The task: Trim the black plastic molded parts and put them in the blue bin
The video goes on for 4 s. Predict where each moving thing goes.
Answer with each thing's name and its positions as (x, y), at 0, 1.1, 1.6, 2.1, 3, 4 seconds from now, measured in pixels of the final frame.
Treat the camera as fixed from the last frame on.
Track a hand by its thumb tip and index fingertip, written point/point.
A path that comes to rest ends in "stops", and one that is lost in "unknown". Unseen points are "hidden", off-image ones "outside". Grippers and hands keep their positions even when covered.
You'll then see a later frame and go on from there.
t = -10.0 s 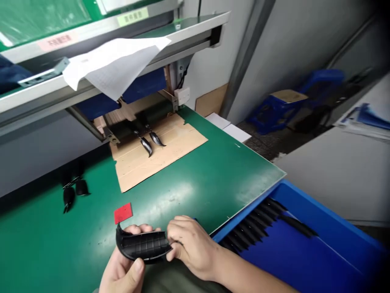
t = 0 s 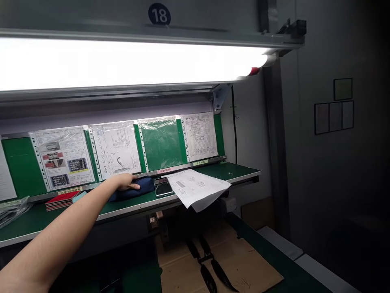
black sprue with molded parts: (206, 258) (207, 259) (212, 268) outside hidden outside
left hand: (139, 186)/(138, 181) (213, 272)/(204, 270) (210, 289)/(206, 282) outside unknown

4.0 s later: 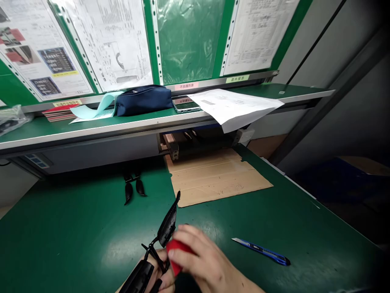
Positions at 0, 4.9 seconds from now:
black sprue with molded parts: (154, 252) (58, 243)
left hand: (172, 245)/(161, 275) (90, 226)/(89, 226)

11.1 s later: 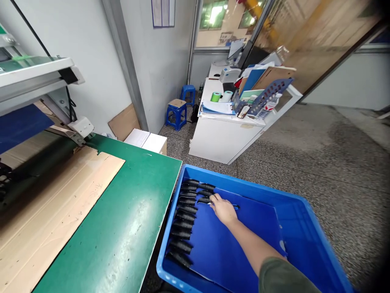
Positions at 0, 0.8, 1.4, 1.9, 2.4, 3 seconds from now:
blue utility knife: (233, 207) outside hidden hidden hidden hidden
curved black plastic part: (205, 199) (181, 243) hidden hidden hidden hidden
right hand: (211, 205)/(212, 199) outside unknown

